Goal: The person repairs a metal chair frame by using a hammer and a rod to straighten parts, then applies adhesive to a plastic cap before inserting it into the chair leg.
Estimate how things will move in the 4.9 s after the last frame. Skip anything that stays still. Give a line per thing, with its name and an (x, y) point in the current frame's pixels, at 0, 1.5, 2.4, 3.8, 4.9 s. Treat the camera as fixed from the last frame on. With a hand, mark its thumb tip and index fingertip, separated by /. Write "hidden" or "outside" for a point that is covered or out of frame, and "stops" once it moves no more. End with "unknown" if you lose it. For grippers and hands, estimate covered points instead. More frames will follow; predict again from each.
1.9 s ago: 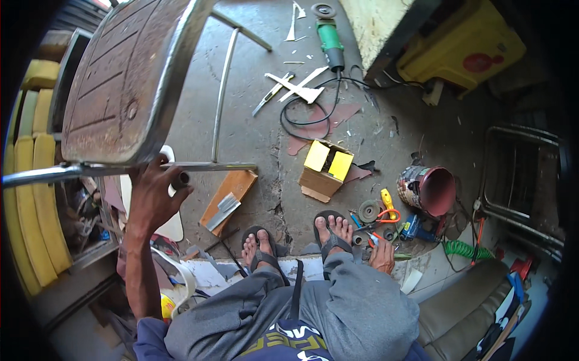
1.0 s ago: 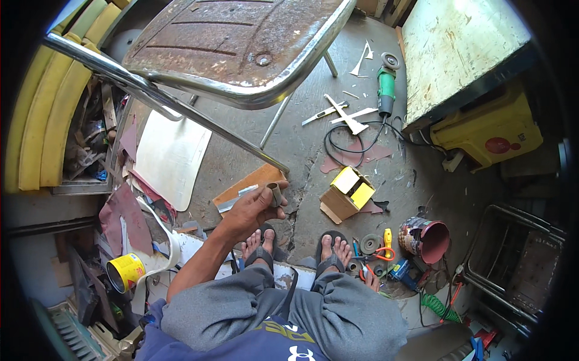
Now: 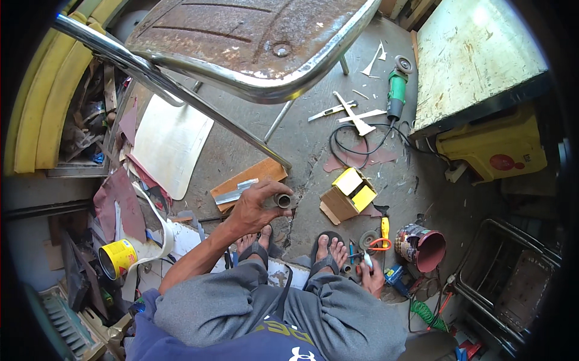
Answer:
rusty metal folding chair: (252, 50) (252, 50) (252, 50) (251, 39) (246, 6)
gray plastic leg cap: (283, 200) (262, 206) (305, 200) (333, 180) (300, 161)
small white glue bottle: (367, 260) (309, 204) (385, 194) stops
left hand: (291, 217)/(289, 194) (289, 214)/(286, 193) (297, 218)/(304, 187) (239, 120)/(247, 124) (241, 62)/(248, 81)
right hand: (361, 266)/(366, 259) (309, 216)/(321, 216) (316, 200)/(313, 183) (317, 185)/(317, 172) (291, 171)/(296, 158)

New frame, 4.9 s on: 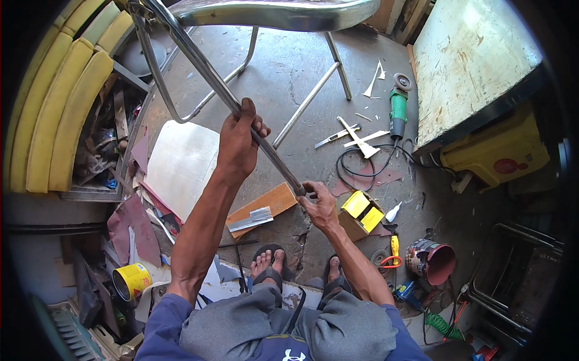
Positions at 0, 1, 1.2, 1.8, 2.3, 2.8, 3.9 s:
rusty metal folding chair: (244, 45) (257, 60) (277, 38) (306, 35) (321, 33) (304, 40) (302, 68)
gray plastic leg cap: (303, 194) (399, 198) stops
green-handled pliers: hidden hidden hidden (385, 299) (385, 299) (394, 286) hidden
left hand: (245, 99)/(253, 117) (247, 55)/(253, 72) (261, 31)/(266, 47) (342, 9)/(336, 33) (341, 1)/(338, 14) (319, 16)/(323, 28) (215, 224)/(213, 222)
right hand: (300, 198)/(305, 186) (386, 257)/(390, 251) (392, 275)/(396, 271) (374, 314)/(385, 305) (380, 317)/(386, 312) (393, 293)/(400, 289) (369, 291)/(373, 284)

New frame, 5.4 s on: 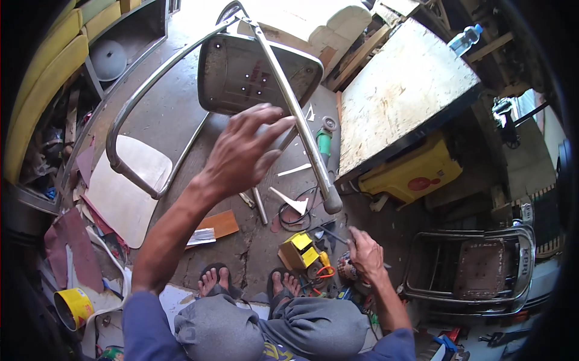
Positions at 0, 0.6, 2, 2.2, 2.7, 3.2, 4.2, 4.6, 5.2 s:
rusty metal folding chair: (253, 86) (240, 85) (247, 88) (247, 88) (247, 88) (247, 88) (248, 81) (254, 104) (254, 104)
dark T-shaped metal rod: (339, 239) (320, 219) (343, 245) stops
left hand: (277, 154)/(287, 128) (303, 131)/(311, 124) (261, 149)/(263, 137) (235, 224)/(234, 216) (239, 207)/(241, 202) (197, 21)/(187, 22) (114, 62)/(117, 71) (118, 40)/(112, 45) (320, 184)/(316, 179)
right hand: (349, 239)/(354, 227) (320, 204)/(339, 206) (337, 208)/(318, 200) (304, 228)/(300, 228) (307, 228)/(302, 226) (299, 187)/(289, 188) (265, 116)/(259, 135) (296, 236)/(295, 228) (343, 253)/(345, 241)

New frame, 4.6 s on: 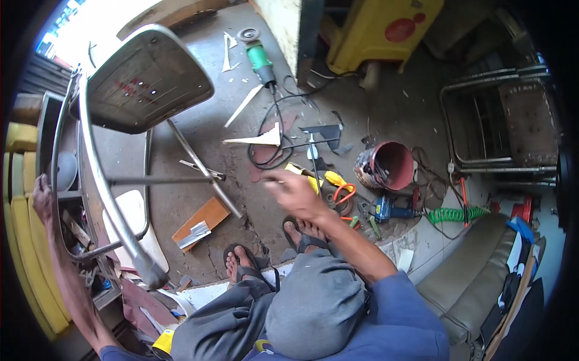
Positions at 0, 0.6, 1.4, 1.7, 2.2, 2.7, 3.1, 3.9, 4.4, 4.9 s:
rusty metal folding chair: (140, 99) (140, 99) (140, 99) (140, 99) (135, 105) (132, 108) (143, 93) (138, 94) (129, 99) (79, 119)
gray plastic leg cap: (152, 273) (152, 273) (152, 273) (152, 273) (157, 277) (156, 280) (142, 273) (104, 282) (100, 284) (96, 337)
left hand: (44, 174)/(46, 177) (146, 182)/(153, 170) (125, 247)/(100, 233) (189, 285)/(139, 280) (176, 272)/(155, 276) (175, 268)/(153, 275) (153, 266)/(136, 273) (111, 278)/(94, 273) (115, 288)/(101, 284) (103, 337)/(94, 333)
right hand: (276, 184)/(274, 174) (326, 190)/(323, 170) (167, 235)/(159, 228) (159, 241)/(154, 245) (164, 256)/(156, 251) (162, 262)/(156, 253) (159, 255)/(148, 247) (293, 171)/(288, 169) (181, 60)/(191, 46) (103, 62)/(122, 49)

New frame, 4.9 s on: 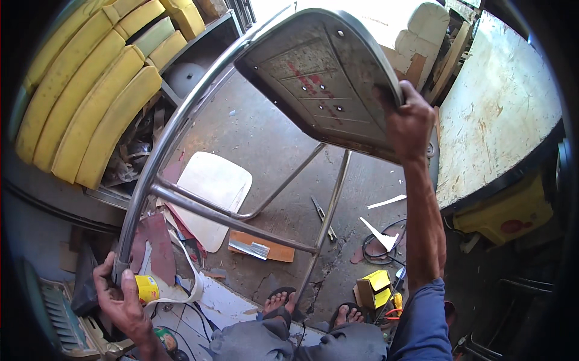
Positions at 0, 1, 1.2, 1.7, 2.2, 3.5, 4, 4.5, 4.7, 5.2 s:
rusty metal folding chair: (312, 99) (333, 93) (340, 110) (343, 114) (337, 122) stops
gray plastic leg cap: (120, 273) (254, 216) (280, 218) (284, 220) (282, 222) (272, 218) (271, 218) (271, 218) (273, 219) (279, 222)
left hand: (123, 273)/(112, 256) (261, 218)/(254, 211) (285, 219)/(279, 214) (289, 221)/(281, 215) (287, 225)/(281, 217) (275, 217)/(268, 212) (272, 216)/(269, 213) (274, 217)/(264, 213) (277, 219)/(267, 216) (280, 224)/(275, 217)
right hand: (376, 88)/(389, 93) (414, 125)/(417, 118) (376, 153)/(373, 147) (380, 192)/(383, 164) (385, 324)/(392, 314) (366, 353)/(369, 349) (358, 351)/(361, 347) (367, 347)/(370, 343) (369, 348)/(371, 345) (404, 270)/(409, 269)

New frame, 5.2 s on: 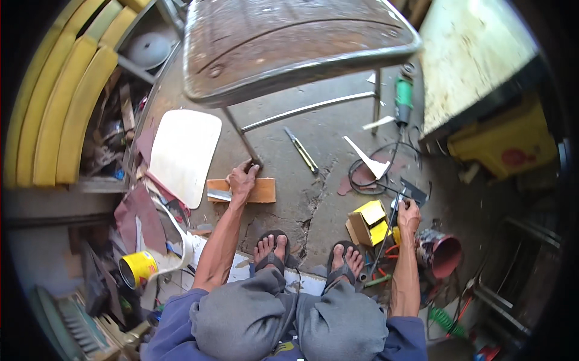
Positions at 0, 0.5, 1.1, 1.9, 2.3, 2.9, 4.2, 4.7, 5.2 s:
small white glue bottle: (397, 202) (413, 214) (274, 164) (269, 163) (268, 162) (272, 163) (424, 201) (424, 209) (430, 203)
dark T-shaped metal rod: (385, 236) (385, 236) (385, 236) (385, 236) (385, 236) (385, 236) (385, 236) (385, 236) (387, 216)
left hand: (257, 165)/(252, 160) (262, 167)/(258, 163) (267, 167)/(262, 163) (266, 166)/(264, 165) (263, 164)/(264, 164) (266, 166)/(263, 165) (261, 153)/(262, 141) (283, 146)/(289, 125) (245, 87)/(265, 72)
right hand: (400, 202)/(406, 201) (415, 207)/(419, 210) (277, 168)/(284, 160) (272, 166)/(279, 161) (271, 164)/(279, 159) (275, 165)/(282, 160) (417, 203)/(424, 200) (413, 212)/(428, 212) (382, 216)/(384, 213)

